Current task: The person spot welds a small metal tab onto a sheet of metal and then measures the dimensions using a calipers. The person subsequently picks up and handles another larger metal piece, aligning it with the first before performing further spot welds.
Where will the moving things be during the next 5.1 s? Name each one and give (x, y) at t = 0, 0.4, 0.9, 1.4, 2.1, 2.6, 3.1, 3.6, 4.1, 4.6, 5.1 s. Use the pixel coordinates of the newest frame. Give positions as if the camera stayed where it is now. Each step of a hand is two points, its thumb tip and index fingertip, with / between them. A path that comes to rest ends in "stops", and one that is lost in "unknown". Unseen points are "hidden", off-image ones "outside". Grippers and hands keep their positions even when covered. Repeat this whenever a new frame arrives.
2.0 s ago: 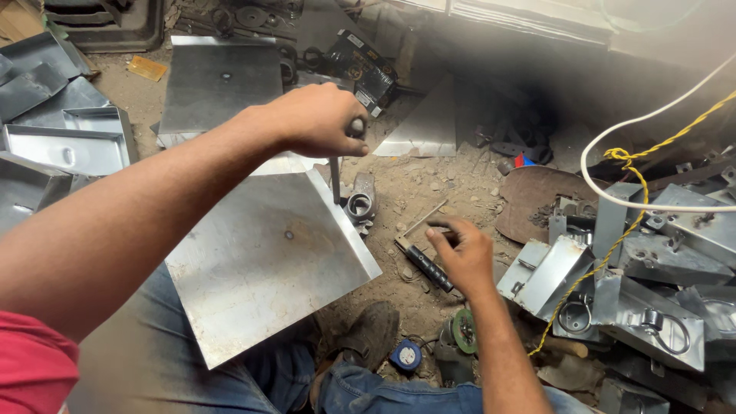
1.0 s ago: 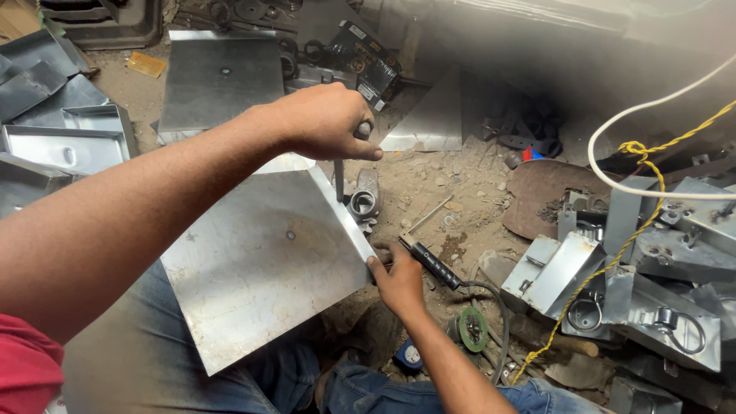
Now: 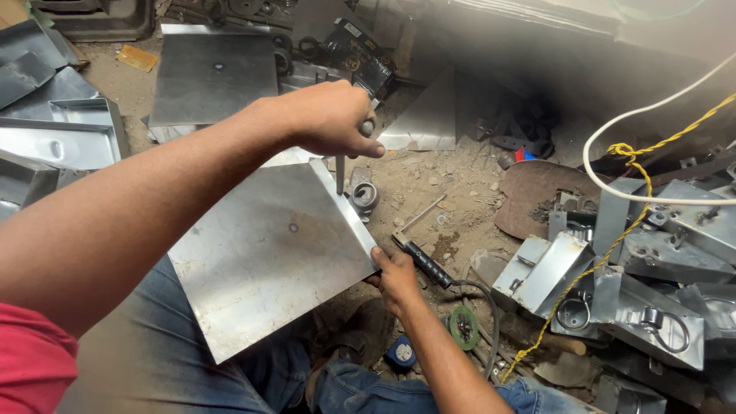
welding electrode holder: (423, 260) (423, 260) (416, 254) (421, 236) (498, 260) (446, 273) (413, 277) (407, 272) stops
left hand: (378, 155)/(345, 148) (373, 143)/(347, 142) (372, 148)/(348, 147) (372, 148)/(354, 145) (368, 138)/(353, 136) (360, 132)/(346, 133) (365, 141)/(356, 144) (367, 140)/(358, 141) (362, 144)/(350, 144) (365, 138)/(355, 136) (364, 140)/(356, 139)
right hand: (375, 248)/(367, 246) (374, 251)/(370, 252) (411, 244)/(428, 229) (424, 248)/(431, 233) (465, 280)/(488, 253) (421, 296)/(438, 266) (398, 297)/(413, 283) (389, 292)/(404, 280) (384, 297)/(403, 279) stops

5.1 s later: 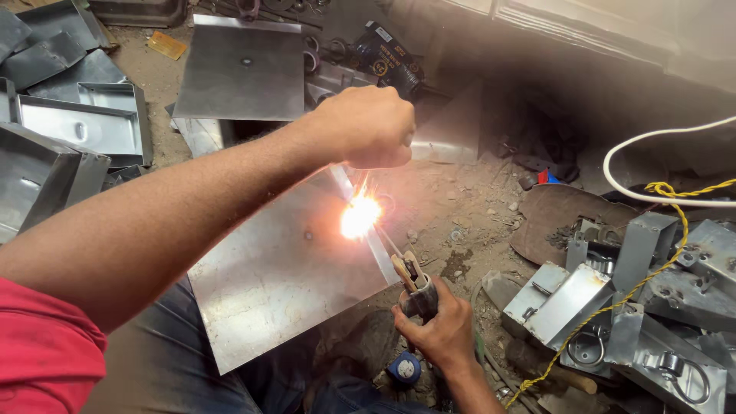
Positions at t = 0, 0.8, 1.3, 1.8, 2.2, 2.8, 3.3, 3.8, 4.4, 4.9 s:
welding electrode holder: (419, 291) (422, 285) (421, 284) (418, 288) (421, 283) (432, 279) (425, 288) (428, 290) (420, 284) (419, 285)
left hand: (392, 150)/(383, 148) (389, 150)/(380, 149) (390, 150)/(381, 150) (385, 146)/(377, 145) (386, 148)/(380, 150) (389, 147)/(382, 147) (407, 147)/(420, 136) (391, 148)/(380, 149) (391, 146)/(381, 136) (386, 145)/(373, 144)
right hand: (394, 309)/(412, 290) (398, 304)/(420, 281) (398, 304)/(418, 279) (394, 307)/(418, 293) (398, 304)/(418, 284) (407, 299)/(421, 287) (400, 309)/(419, 286) (404, 310)/(419, 290) (398, 303)/(420, 291) (398, 303)/(420, 285)

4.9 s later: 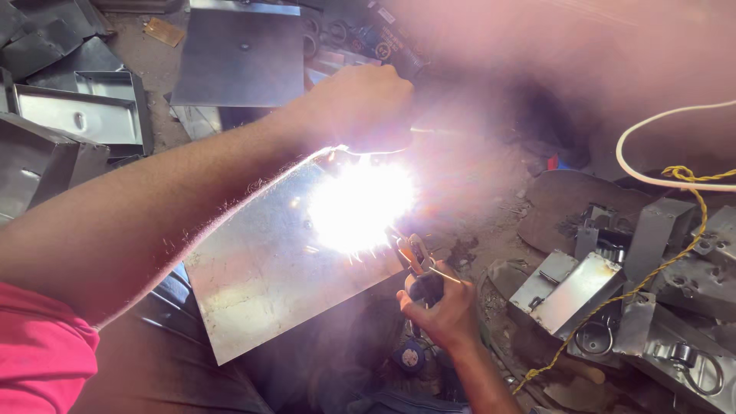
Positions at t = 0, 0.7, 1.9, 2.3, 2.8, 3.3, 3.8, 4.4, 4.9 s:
square steel sheet with folded edge: (284, 252) (284, 252) (284, 252) (284, 252) (284, 252) (282, 244) (286, 225) (267, 219) (249, 206)
metal-handled hammer: hidden (369, 158) (381, 168) (379, 254) (416, 257) (497, 260) (514, 283) (442, 292) (410, 260)
welding electrode holder: (422, 276) (453, 260) (429, 260) stops
small metal ring: (387, 194) (387, 194) (387, 194) (387, 194) (387, 194) (387, 194) (391, 206) (373, 206) (365, 194)
left hand: (388, 131)/(375, 131) (395, 137)/(383, 135) (392, 167)/(374, 166) (369, 265)/(346, 267) (236, 189)/(200, 120) (212, 210)/(191, 159) (238, 167)/(229, 112) (221, 162)/(210, 111) (219, 158)/(208, 105)
right hand: (400, 294)/(423, 276) (432, 276)/(458, 264) (442, 241)/(448, 221) (371, 291)/(393, 246) (416, 280)/(416, 275) (476, 270)/(467, 265) (476, 274)/(484, 267) (421, 276)/(428, 269) (396, 249)/(403, 243)

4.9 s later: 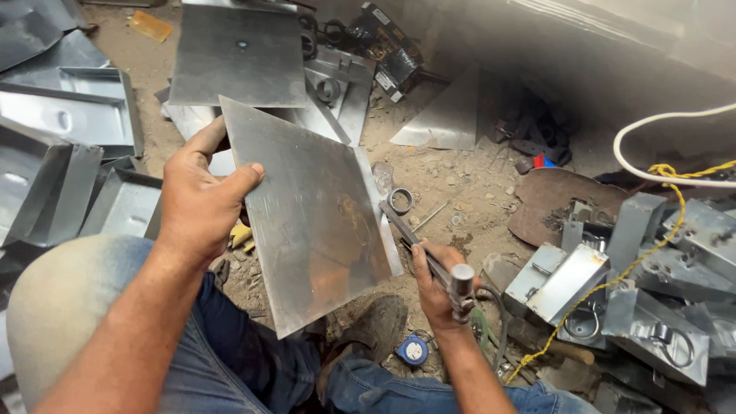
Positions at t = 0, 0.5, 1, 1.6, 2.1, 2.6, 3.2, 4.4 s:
metal-handled hammer: (432, 262) (443, 253) (431, 255) (437, 254) (448, 255) (454, 246) (457, 252) (452, 289)
small metal ring: (400, 201) (398, 194) (398, 194) (399, 189) (399, 188) (400, 181) (406, 186) (411, 196)
left hand: (256, 170)/(243, 117) (259, 173)/(241, 120) (259, 175)/(241, 123) (260, 177)/(244, 124) (255, 180)/(241, 128) (251, 180)/(237, 128) (248, 182)/(234, 134) (238, 187)/(220, 145)
right hand: (419, 252)/(425, 246) (427, 244)/(432, 236) (418, 246)/(422, 238) (423, 242)/(426, 238) (425, 236)/(426, 232) (435, 233)/(438, 226) (443, 234)/(443, 231) (439, 284)/(453, 304)

